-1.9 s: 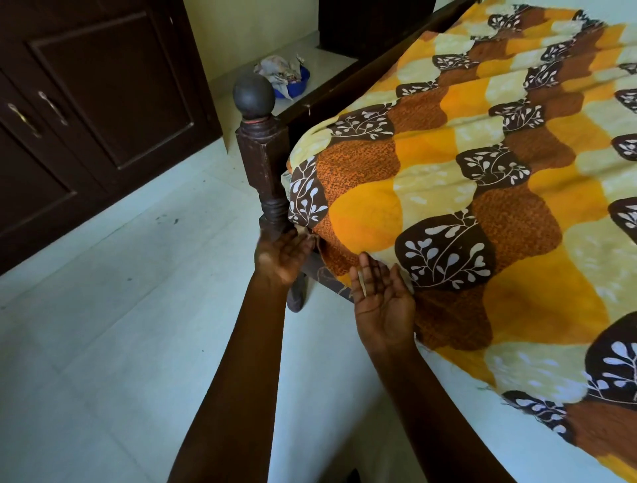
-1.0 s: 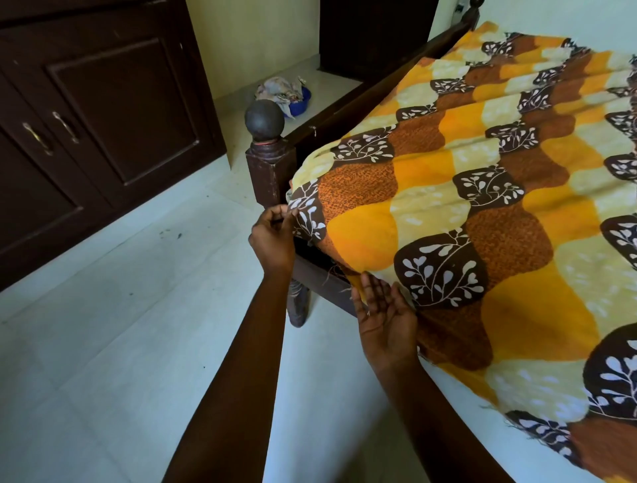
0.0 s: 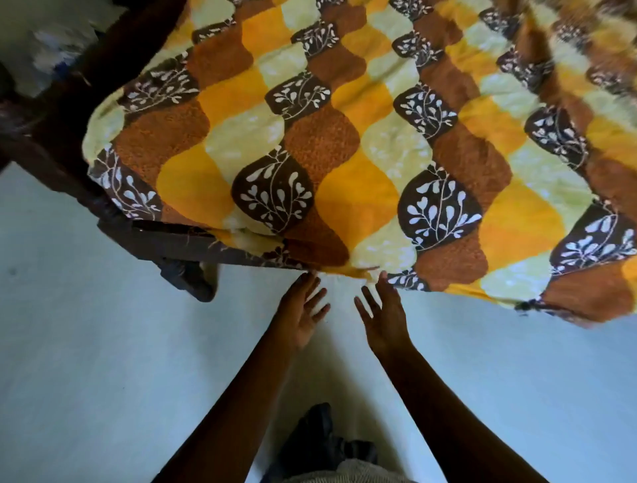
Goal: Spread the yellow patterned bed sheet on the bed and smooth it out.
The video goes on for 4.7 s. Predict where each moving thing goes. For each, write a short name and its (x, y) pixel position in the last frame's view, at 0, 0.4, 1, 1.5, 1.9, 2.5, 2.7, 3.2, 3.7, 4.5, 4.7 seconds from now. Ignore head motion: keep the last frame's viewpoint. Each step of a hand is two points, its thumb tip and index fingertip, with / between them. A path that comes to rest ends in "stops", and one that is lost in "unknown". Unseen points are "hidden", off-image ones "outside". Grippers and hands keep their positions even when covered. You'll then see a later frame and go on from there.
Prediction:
yellow patterned bed sheet: (398, 144) (436, 146) (504, 142) (491, 143) (476, 143) (459, 126) (461, 132) (417, 134) (405, 135) (393, 135) (387, 136)
left hand: (312, 276)/(317, 273) (364, 259)/(353, 262) (336, 232)/(370, 232) (334, 232)/(377, 226) (325, 230)/(377, 233) (333, 233)/(370, 233) (301, 244)/(316, 245) (212, 222)/(264, 219) (208, 225)/(265, 217) (174, 245)/(214, 229) (166, 242)/(222, 218)
right hand: (379, 281)/(380, 275) (415, 261)/(409, 260) (409, 263)/(412, 277) (428, 269)/(430, 275) (438, 267)/(437, 265) (460, 239)/(438, 225) (423, 264)/(415, 252) (364, 256)/(358, 248) (354, 246)/(353, 240) (322, 237)/(317, 224) (324, 229)/(317, 216)

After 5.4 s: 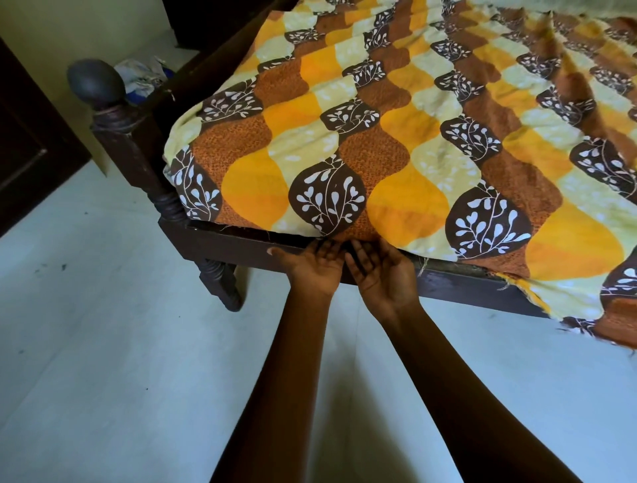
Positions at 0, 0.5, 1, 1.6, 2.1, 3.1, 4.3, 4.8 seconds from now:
yellow patterned bed sheet: (428, 154) (443, 152) (443, 152) outside outside outside outside outside
left hand: (276, 241)/(325, 231) (335, 269)/(344, 264) (472, 299)/(473, 302) (603, 308)/(551, 307) outside outside outside outside/(606, 318)
right hand: (377, 237)/(362, 228) (405, 280)/(397, 269) (577, 328)/(551, 328) (631, 330)/(614, 337) outside outside outside outside

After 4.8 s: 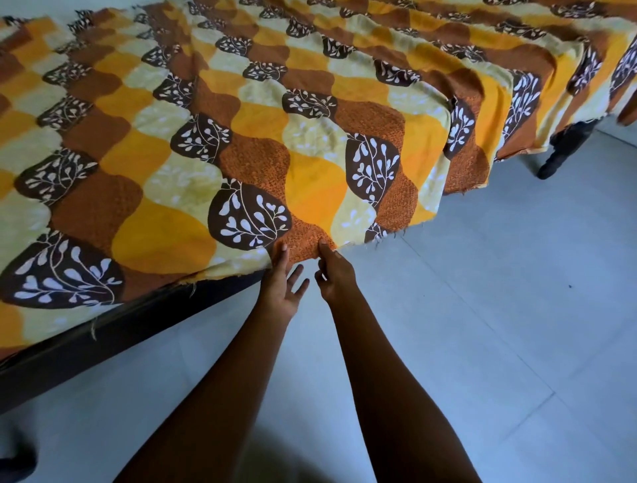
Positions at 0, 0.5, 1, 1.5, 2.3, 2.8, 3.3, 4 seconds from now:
yellow patterned bed sheet: (274, 129) (266, 135) (270, 127) (268, 131) (229, 134) (266, 120) (292, 108) (272, 114)
left hand: (289, 246)/(288, 254) (250, 239)/(272, 242) (230, 246)/(267, 223) (241, 238)/(267, 226) (157, 279)/(202, 255) (265, 259)/(279, 250) (306, 206)/(321, 201) (294, 213)/(308, 196)
right hand: (319, 243)/(319, 251) (314, 237)/(319, 253) (323, 225)/(316, 224) (332, 197)/(304, 197) (270, 221)/(243, 217) (330, 234)/(322, 232) (363, 203)/(362, 212) (370, 169)/(348, 160)

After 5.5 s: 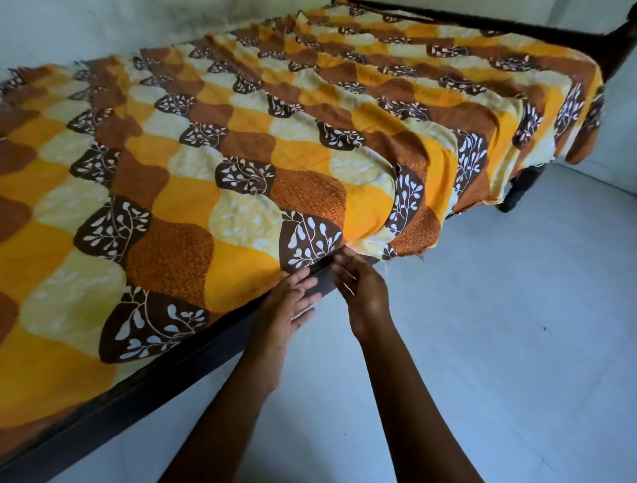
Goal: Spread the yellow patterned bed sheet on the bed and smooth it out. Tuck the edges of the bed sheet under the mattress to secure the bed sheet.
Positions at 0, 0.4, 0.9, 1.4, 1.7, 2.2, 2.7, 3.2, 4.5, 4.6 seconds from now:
yellow patterned bed sheet: (269, 169) (193, 170) (96, 191) (142, 211) (176, 164) (285, 178) (285, 178) (285, 178) (542, 86) (541, 87)
left hand: (300, 278)/(311, 266) (194, 280)/(187, 252) (190, 294)/(180, 248) (197, 299)/(179, 256) (195, 297)/(176, 262) (356, 238)/(340, 240) (600, 149)/(579, 159) outside (594, 112)/(591, 113) (597, 113)/(595, 114)
right hand: (346, 256)/(335, 248) (195, 230)/(200, 213) (192, 252)/(197, 228) (196, 260)/(197, 231) (197, 267)/(200, 247) (513, 183)/(484, 187) outside outside (581, 121)/(579, 129) (576, 128)/(575, 135)

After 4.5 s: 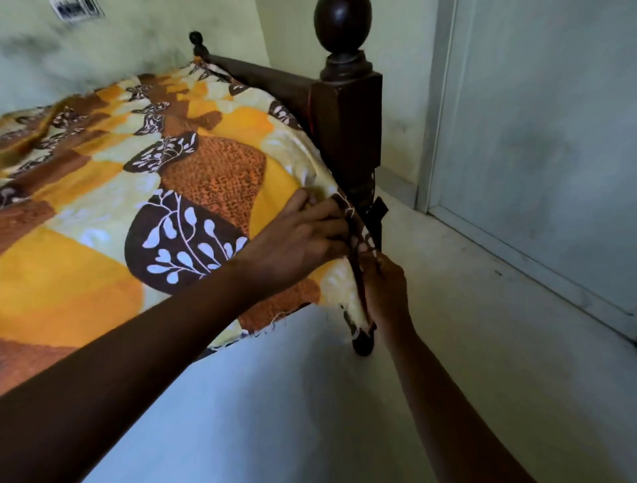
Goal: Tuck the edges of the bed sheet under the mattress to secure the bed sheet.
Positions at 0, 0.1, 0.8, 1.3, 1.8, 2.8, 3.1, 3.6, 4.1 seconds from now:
yellow patterned bed sheet: (149, 204) (153, 206) (164, 206) (163, 210) (136, 226) (117, 240) (110, 245) (109, 245) (103, 242)
left hand: (341, 243)/(342, 243) (348, 245)/(353, 243) (393, 232)/(379, 239) (384, 247)/(367, 246) (397, 250)/(398, 235) (255, 347)/(261, 340) (267, 316)/(273, 324) (214, 274)/(257, 254) (211, 263)/(255, 238)
right hand: (361, 247)/(348, 266) (356, 259)/(347, 276) (370, 265)/(390, 292) (387, 260)/(377, 262) (377, 256)/(383, 261) (354, 264)/(366, 267) (352, 265)/(364, 267) (350, 265)/(357, 258) (353, 253)/(354, 246)

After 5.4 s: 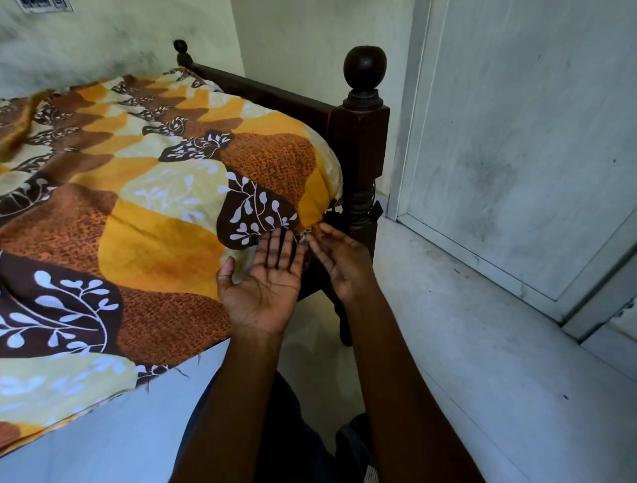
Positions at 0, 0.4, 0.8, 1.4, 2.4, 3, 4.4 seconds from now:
yellow patterned bed sheet: (139, 224) (139, 230) (140, 227) (139, 226) (81, 246) (15, 269) (22, 271)
left hand: (237, 250)/(277, 226) (240, 255)/(276, 228) (245, 259)/(277, 232) (248, 253)/(279, 239) (173, 328)/(189, 317) (91, 361)/(107, 355) (145, 340)/(165, 352)
right hand: (319, 233)/(315, 225) (329, 209)/(309, 209) (353, 203)/(348, 185) (354, 239)/(338, 231) (275, 274)/(265, 263) (206, 311)/(201, 312) (212, 316)/(208, 338)

